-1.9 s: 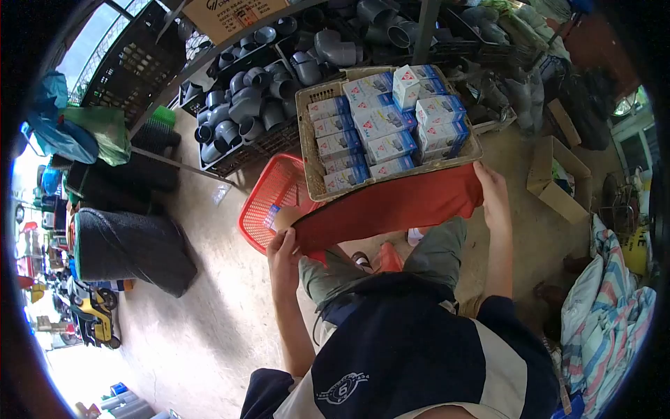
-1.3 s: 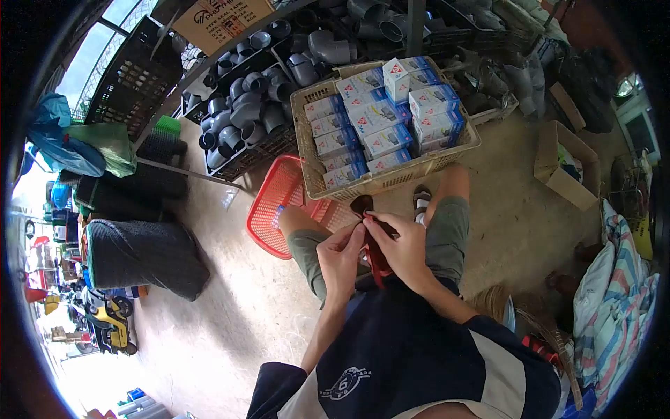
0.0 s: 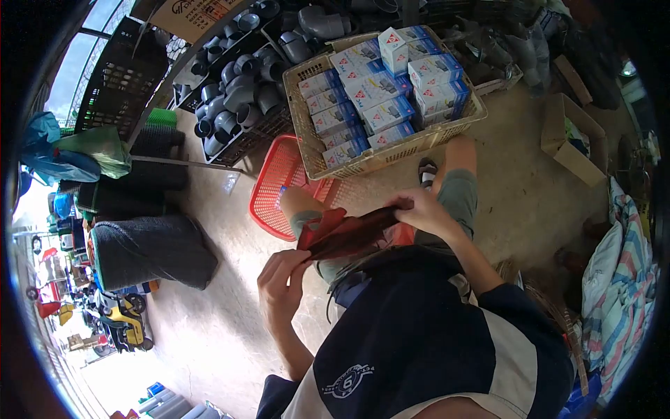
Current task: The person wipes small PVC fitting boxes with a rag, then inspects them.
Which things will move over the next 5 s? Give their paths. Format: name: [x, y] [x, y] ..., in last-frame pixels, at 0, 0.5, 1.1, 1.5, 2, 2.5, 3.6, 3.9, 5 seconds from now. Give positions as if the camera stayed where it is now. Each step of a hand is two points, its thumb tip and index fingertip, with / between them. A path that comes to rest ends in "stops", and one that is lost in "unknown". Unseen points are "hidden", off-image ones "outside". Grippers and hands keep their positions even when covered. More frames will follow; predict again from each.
red cloth rag with dark band: [348, 235] [360, 228] [360, 225] [355, 220] [384, 211] [380, 222] [374, 200] [363, 210] [383, 204]
left hand: [307, 261]/[305, 254] [305, 258]/[303, 254] [287, 249]/[283, 242] [277, 246]/[276, 231] [336, 213]/[340, 203] [342, 228]/[346, 225] [324, 225]/[315, 225] [314, 233]/[314, 227] [321, 226]/[330, 222]
right hand: [394, 215]/[387, 204] [415, 195]/[420, 188] [425, 205]/[413, 196] [426, 202]/[420, 185] [419, 163]/[408, 163] [428, 185]/[412, 190] [411, 204]/[417, 170] [414, 210]/[406, 185] [415, 205]/[406, 158]

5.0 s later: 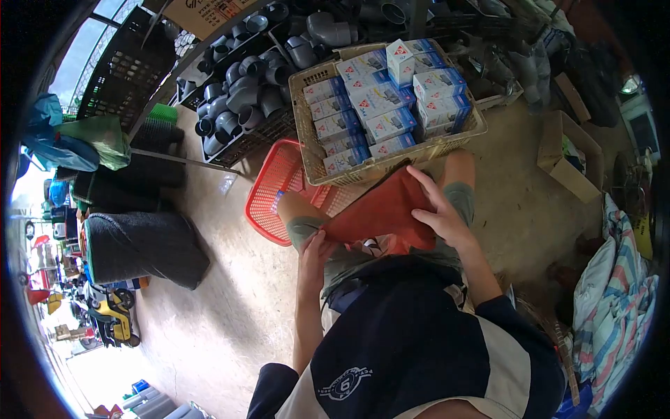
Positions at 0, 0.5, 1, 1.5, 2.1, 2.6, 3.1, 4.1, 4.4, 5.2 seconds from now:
red cloth rag with dark band: [383, 213] [379, 222] [383, 221] [353, 221] [358, 204] [357, 206] [356, 217] [369, 214] [370, 220] [348, 233]
left hand: [320, 231]/[328, 228] [369, 230]/[360, 192] [356, 232]/[364, 207] [330, 232]/[320, 198] [332, 225]/[326, 208] [326, 228]/[313, 201] [312, 229]/[309, 204] [303, 208]/[315, 197] [322, 221]/[338, 206] [365, 241]/[356, 220]
right hand: [415, 215]/[409, 168] [414, 229]/[354, 215] [413, 155]/[378, 167] [410, 186]/[369, 195] [395, 211]/[389, 191] [395, 209]/[387, 185] [393, 204]/[391, 186] [390, 177]/[376, 181] [391, 193]/[382, 196] [393, 215]/[399, 197]

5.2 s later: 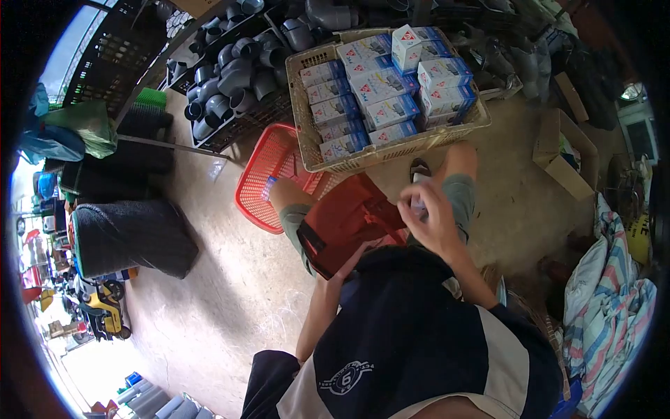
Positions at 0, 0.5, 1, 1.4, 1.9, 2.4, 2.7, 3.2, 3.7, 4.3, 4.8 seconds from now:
left hand: [366, 232]/[356, 210] [367, 234]/[355, 210] [375, 242]/[367, 215] [376, 238]/[369, 213] [358, 227]/[369, 205] [333, 211]/[343, 186] [314, 204]/[327, 177] [345, 223]/[339, 197] [331, 220]/[339, 192] [338, 231]/[346, 202] [354, 240]/[346, 204]
right hand: [397, 206]/[404, 187] [401, 230]/[403, 218] [380, 251]/[373, 226] [355, 251]/[348, 236] [353, 271]/[341, 261] [367, 252]/[362, 239] [378, 235]/[380, 225] [371, 247]/[363, 235] [361, 232]/[353, 215] [372, 241]/[375, 217] [395, 213]/[400, 177]

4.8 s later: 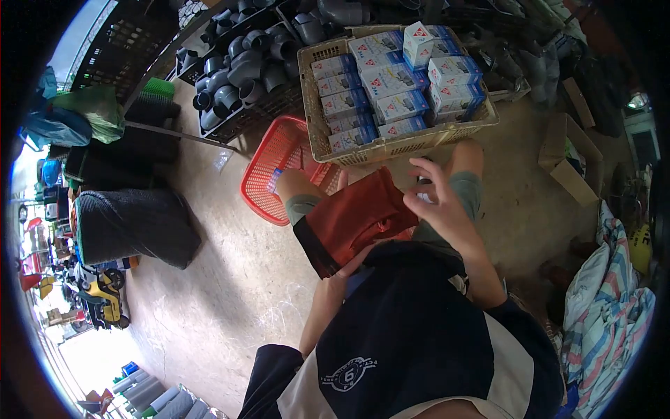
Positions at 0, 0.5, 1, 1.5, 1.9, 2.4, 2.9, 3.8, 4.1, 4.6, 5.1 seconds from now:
red cloth rag with dark band: [354, 220] [369, 212] [368, 205] [353, 210] [373, 219] [368, 219] [393, 206] [370, 212] [412, 199] stops
left hand: [363, 228]/[355, 193] [331, 212]/[359, 191] [327, 209]/[363, 190] [321, 213]/[344, 188] [339, 211]/[350, 195] [337, 204]/[342, 209] [418, 245]/[411, 218] [418, 223]/[414, 191] [256, 253]/[236, 234] [314, 244]/[296, 220] [344, 225]/[329, 194]
right hand: [404, 203]/[410, 168] [398, 201]/[395, 187] [392, 191]/[387, 177] [378, 214]/[381, 189] [387, 215]/[383, 197] [392, 193]/[378, 195] [408, 185]/[373, 184] [402, 195]/[372, 192] [427, 181]/[395, 181] [432, 187]/[402, 184] [433, 185]/[403, 181]

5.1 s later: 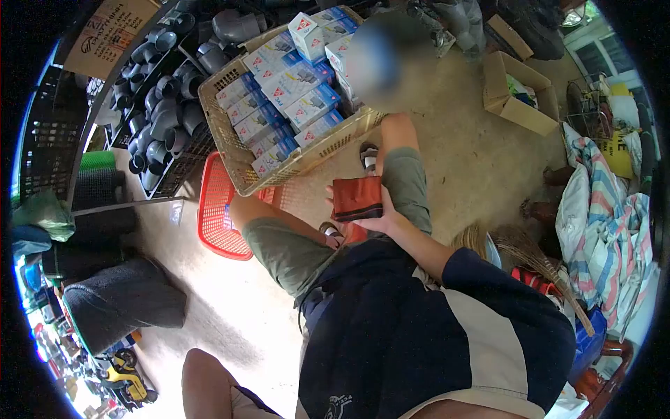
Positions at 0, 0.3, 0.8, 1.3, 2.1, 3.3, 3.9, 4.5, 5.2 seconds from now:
red cloth rag with dark band: [357, 198] [358, 196] [356, 190] [357, 190] [285, 250] [242, 229] [287, 213] [265, 206] [280, 260]
small blue and white PVC fitting box: [343, 52] [343, 52] [343, 52] [358, 48] [284, 246] [263, 247] [271, 230] [293, 252] [259, 241]
left hand: [191, 322]/[142, 319] [189, 307]/[131, 299] [226, 103]/[131, 63] [385, 54]/[376, 27] [260, 248]/[275, 218] [236, 249]/[231, 222] [228, 242]/[248, 214] [272, 233]/[256, 212] [234, 243]/[248, 226]
right hand: [369, 177]/[336, 183] [372, 174]/[336, 181] [375, 167]/[339, 172] [376, 165]/[345, 172] [283, 270]/[251, 220] [250, 254]/[218, 208] [283, 222]/[264, 187] [265, 234]/[245, 180] [285, 274]/[248, 245]

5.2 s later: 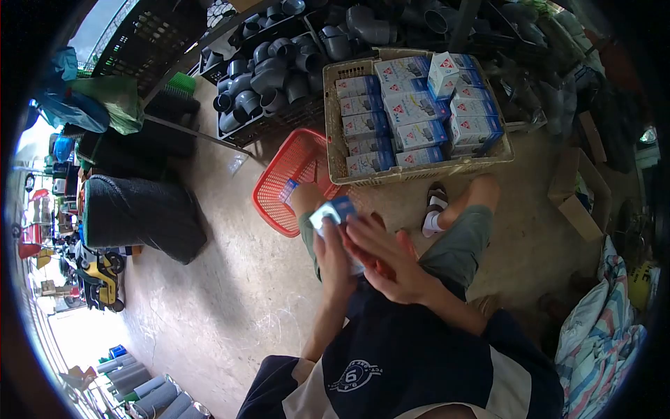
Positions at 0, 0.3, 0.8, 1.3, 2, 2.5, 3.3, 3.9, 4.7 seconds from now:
red cloth rag with dark band: [371, 255] [406, 231] [365, 253] [357, 243] [393, 225] [381, 237] [407, 233] [375, 249] [384, 238]
small blue and white PVC fitting box: [337, 228] [336, 237] [343, 229] [339, 223] [360, 240] [354, 248] [364, 240] [350, 226] [359, 246]
left hand: [323, 221]/[337, 212] [302, 224]/[327, 210] [316, 220]/[331, 199] [308, 217]/[321, 191] [328, 226]/[338, 209] [338, 226]/[347, 213] [322, 224]/[345, 204] [319, 223]/[348, 206] [335, 221]/[349, 195]
right hand: [365, 268]/[351, 230] [431, 216]/[399, 208] [359, 282]/[339, 245] [351, 263]/[326, 228] [386, 234]/[377, 193] [373, 248]/[359, 202] [419, 230]/[396, 210] [367, 292]/[343, 263] [371, 241]/[367, 198]

